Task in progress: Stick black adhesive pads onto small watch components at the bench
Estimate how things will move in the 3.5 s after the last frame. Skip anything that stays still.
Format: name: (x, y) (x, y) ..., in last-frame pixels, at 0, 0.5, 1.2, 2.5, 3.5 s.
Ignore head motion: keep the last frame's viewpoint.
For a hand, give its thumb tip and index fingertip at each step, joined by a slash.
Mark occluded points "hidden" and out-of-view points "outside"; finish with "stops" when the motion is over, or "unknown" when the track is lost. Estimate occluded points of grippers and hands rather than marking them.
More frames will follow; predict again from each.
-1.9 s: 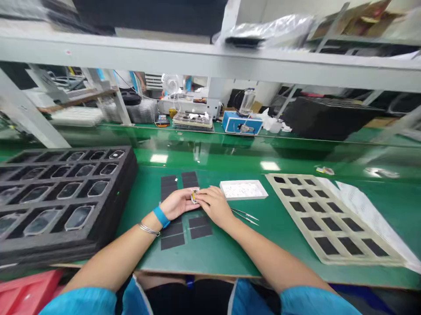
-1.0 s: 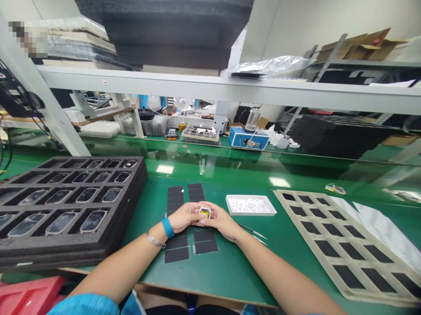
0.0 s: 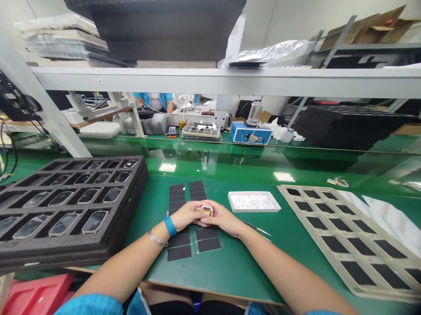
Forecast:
white watch module with yellow battery: (207, 210) (206, 210) (206, 211) (189, 191) (190, 196)
left hand: (213, 215)/(214, 212) (212, 215)/(214, 212) (213, 214)/(214, 211) (190, 192)/(190, 185) (196, 200)/(196, 184)
right hand: (201, 222)/(197, 205) (201, 221)/(197, 205) (201, 220)/(197, 205) (204, 212)/(204, 195) (204, 213)/(202, 198)

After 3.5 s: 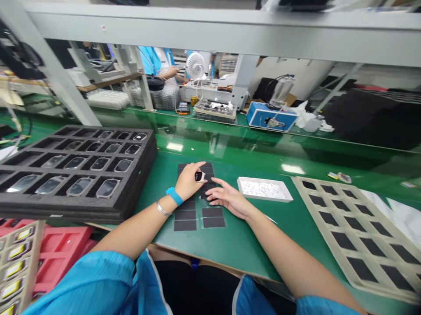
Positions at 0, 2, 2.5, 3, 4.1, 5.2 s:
white watch module with yellow battery: (342, 178) hidden (313, 171) (292, 142) (214, 184) (214, 181)

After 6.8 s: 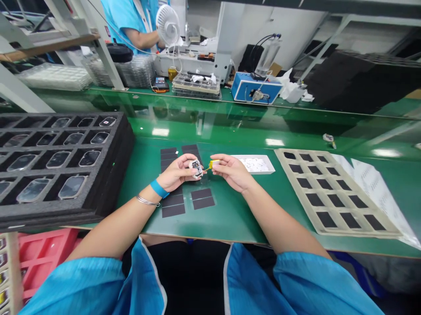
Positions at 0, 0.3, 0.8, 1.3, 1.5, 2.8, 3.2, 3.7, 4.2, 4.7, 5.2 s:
white watch module with yellow battery: (197, 169) (203, 176) (193, 168) (188, 167) (189, 167) (195, 173) (195, 173) (197, 172) (196, 177) (195, 169) (203, 177)
left hand: (199, 171)/(196, 160) (203, 177)/(204, 170) (196, 166)/(196, 164) (191, 164)/(190, 162) (192, 164)/(191, 163) (201, 170)/(199, 169) (200, 170)/(198, 169) (201, 174)/(203, 167) (198, 173)/(202, 169) (199, 171)/(200, 164) (205, 181)/(209, 175)
right hand: (211, 168)/(210, 160) (206, 169)/(202, 162) (201, 165)/(200, 159) (198, 176)/(196, 177) (198, 177)/(197, 178) (196, 175)/(204, 170) (197, 175)/(200, 174) (204, 163)/(205, 164) (200, 171)/(199, 173) (198, 174)/(198, 173) (195, 185)/(192, 168)

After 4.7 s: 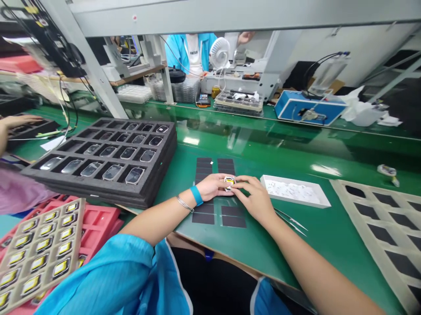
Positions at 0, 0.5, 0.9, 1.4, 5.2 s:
white watch module with yellow battery: (230, 182) (238, 191) (237, 191) (237, 192) (104, 119)
white watch module with yellow battery: (387, 171) (387, 171) (387, 171) (387, 171) (303, 154)
left hand: (235, 184)/(236, 178) (243, 197)/(245, 192) (245, 196)/(245, 193) (245, 201)/(244, 196) (120, 126)/(108, 115)
right hand: (233, 187)/(232, 187) (229, 198)/(227, 180) (229, 196)/(226, 180) (228, 197)/(225, 179) (295, 159)/(312, 143)

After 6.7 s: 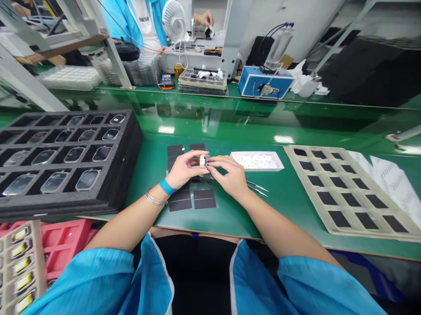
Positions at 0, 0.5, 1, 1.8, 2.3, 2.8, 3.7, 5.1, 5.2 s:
white watch module with yellow battery: (204, 161) (205, 162) (203, 160) (205, 163) (196, 158) (202, 165) (203, 170) (195, 167) (197, 168)
left hand: (209, 174)/(208, 154) (210, 173)/(209, 155) (206, 166)/(204, 151) (207, 173)/(207, 158) (198, 161)/(196, 150) (203, 168)/(204, 158) (208, 167)/(207, 164) (198, 164)/(199, 161) (200, 166)/(201, 163)
right hand: (209, 166)/(205, 168) (209, 167)/(208, 170) (234, 155)/(228, 155) (209, 168)/(210, 168) (203, 170)/(205, 165) (215, 164)/(212, 160) (207, 161)/(205, 154) (206, 165)/(210, 167) (203, 168)/(210, 168)

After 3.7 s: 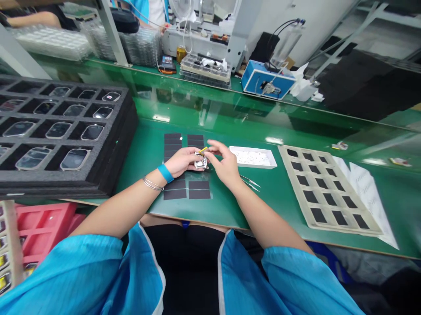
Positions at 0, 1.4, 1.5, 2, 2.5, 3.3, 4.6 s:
white watch module with yellow battery: (201, 161) (193, 157) (195, 158) (198, 162) (196, 163) (199, 163) (203, 161)
black adhesive pad: hidden (201, 157) (202, 159) (199, 164) (197, 164) (198, 165) hidden
left hand: (206, 158)/(205, 155) (196, 154)/(198, 152) (199, 157)/(200, 153) (204, 160)/(203, 158) (202, 159)/(202, 157) (204, 164)/(205, 161) (210, 167)/(211, 161)
right hand: (206, 152)/(205, 144) (205, 155)/(209, 158) (202, 158)/(209, 159) (199, 162)/(206, 159) (200, 162)/(201, 160) (204, 157)/(202, 158) (198, 171)/(196, 150)

